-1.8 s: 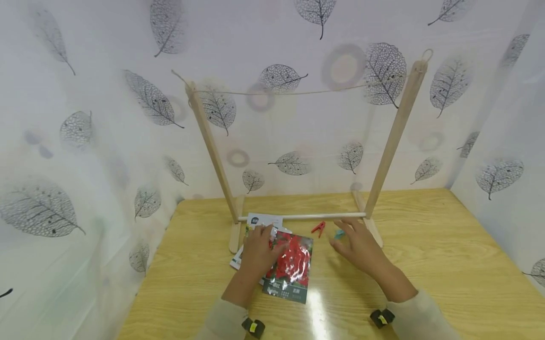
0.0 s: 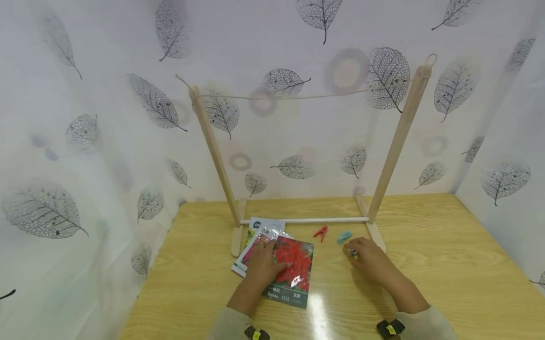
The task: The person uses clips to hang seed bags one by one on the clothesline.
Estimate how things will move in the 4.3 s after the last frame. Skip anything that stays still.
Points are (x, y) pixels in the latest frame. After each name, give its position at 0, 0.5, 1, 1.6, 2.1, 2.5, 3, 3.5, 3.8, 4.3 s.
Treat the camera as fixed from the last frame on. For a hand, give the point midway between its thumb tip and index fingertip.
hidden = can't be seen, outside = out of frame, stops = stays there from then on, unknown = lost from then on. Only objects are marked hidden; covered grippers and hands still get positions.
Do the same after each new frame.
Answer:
seed packet with red flowers: (290, 271) (290, 271) (290, 271) (291, 270) (290, 270) (290, 270) (290, 270) (289, 269) (289, 267) (285, 260)
grey clothes clip: (354, 253) (354, 251) (354, 252) (354, 253) (353, 252) (352, 250) (349, 247) (348, 245) stops
left hand: (283, 254) (283, 252) (283, 254) (281, 253) (282, 253) (283, 254) (284, 253) (284, 252) (283, 250) (279, 244)
right hand: (348, 254) (354, 252) (354, 254) (354, 255) (352, 254) (352, 251) (350, 248) (349, 246) (349, 242) (348, 238)

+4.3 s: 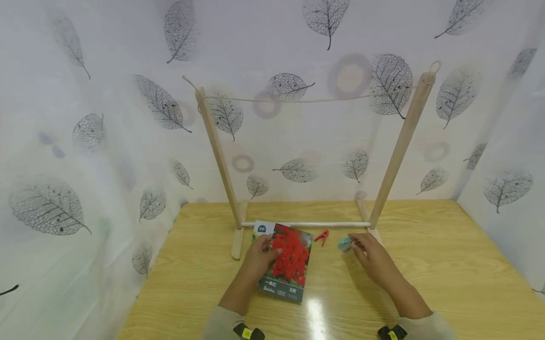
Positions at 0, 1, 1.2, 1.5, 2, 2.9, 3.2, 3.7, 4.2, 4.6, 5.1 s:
seed packet with red flowers: (286, 263) (280, 250) (278, 248) (275, 246) (272, 242) (269, 233) (267, 233) (265, 231) (262, 229) (261, 226) (260, 223)
grey clothes clip: (348, 246) (348, 244) (347, 244) (347, 242) (348, 238) (348, 229) (347, 227) (345, 224) (340, 221) (337, 217) (337, 210)
left hand: (280, 246) (270, 236) (268, 234) (266, 233) (261, 231) (257, 225) (255, 224) (252, 222) (249, 219) (248, 217) (246, 214)
right hand: (349, 241) (347, 242) (347, 241) (347, 240) (349, 235) (348, 228) (348, 225) (344, 221) (339, 218) (336, 214) (336, 208)

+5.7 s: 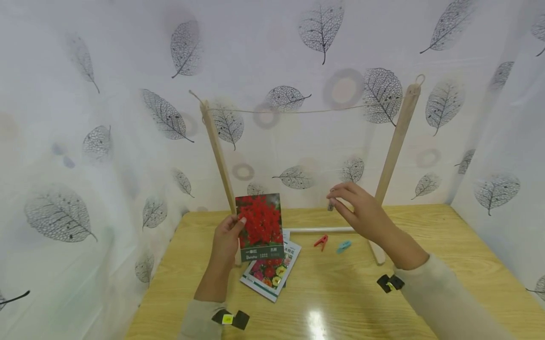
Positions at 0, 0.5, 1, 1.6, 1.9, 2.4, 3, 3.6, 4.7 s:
seed packet with red flowers: (260, 228) (259, 225) (256, 221) (255, 217) (256, 215) (255, 213) (254, 208) (250, 200) (245, 183)
grey clothes clip: (330, 205) (327, 201) (325, 197) (324, 190) (323, 186) (320, 178) (310, 170) (298, 161) (281, 136)
left hand: (246, 220) (244, 218) (241, 214) (240, 210) (241, 208) (240, 206) (237, 200) (234, 191) (228, 174)
right hand: (330, 202) (327, 197) (325, 192) (321, 186) (321, 183) (318, 178) (308, 169) (298, 159) (278, 130)

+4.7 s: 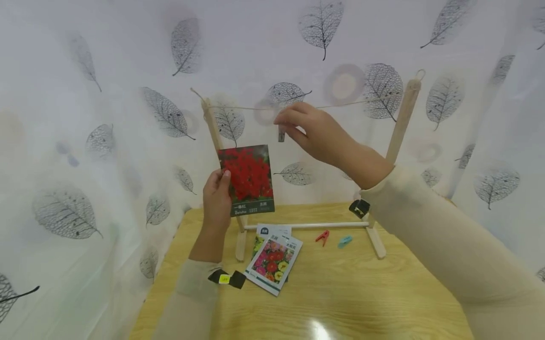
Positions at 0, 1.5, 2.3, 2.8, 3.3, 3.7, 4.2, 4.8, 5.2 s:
seed packet with red flowers: (247, 180) (243, 166) (243, 160) (242, 157) (242, 155) stops
grey clothes clip: (282, 133) (251, 92) (236, 97) (236, 101) (237, 107) (235, 110) stops
left hand: (230, 171) (225, 156) (224, 151) (223, 148) (223, 146) (223, 143) (222, 141) stops
right hand: (278, 127) (247, 80) (231, 84) (228, 88) (229, 93) (229, 97) (229, 98) stops

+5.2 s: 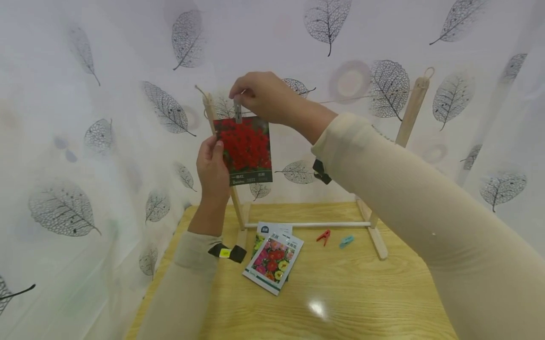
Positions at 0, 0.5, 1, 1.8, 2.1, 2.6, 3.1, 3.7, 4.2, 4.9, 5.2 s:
left hand: (221, 137) (219, 139) (216, 140) (216, 145) (219, 146) (221, 147) (222, 150) (224, 153) (227, 157) (231, 163) (230, 164)
right hand: (233, 98) (233, 98) (235, 97) (249, 99) (250, 104) (258, 105) (261, 110) (268, 118) (275, 126) (288, 136) (291, 143)

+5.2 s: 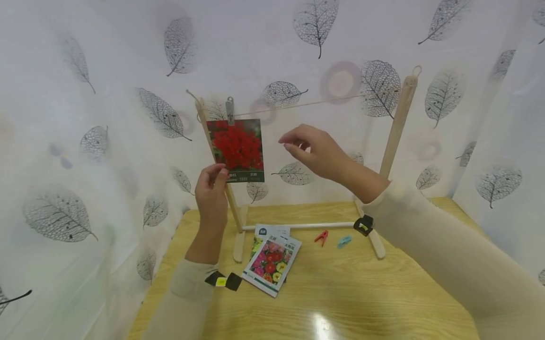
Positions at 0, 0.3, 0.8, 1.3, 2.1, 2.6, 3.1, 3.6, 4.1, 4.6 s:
left hand: (224, 167) (225, 169) (226, 172) (228, 177) (232, 183) (235, 187) (238, 190) (240, 196) (243, 200) (246, 206)
right hand: (282, 144) (287, 149) (292, 158) (296, 167) (305, 179) (309, 184) (313, 188) (315, 193) (319, 198) (321, 206)

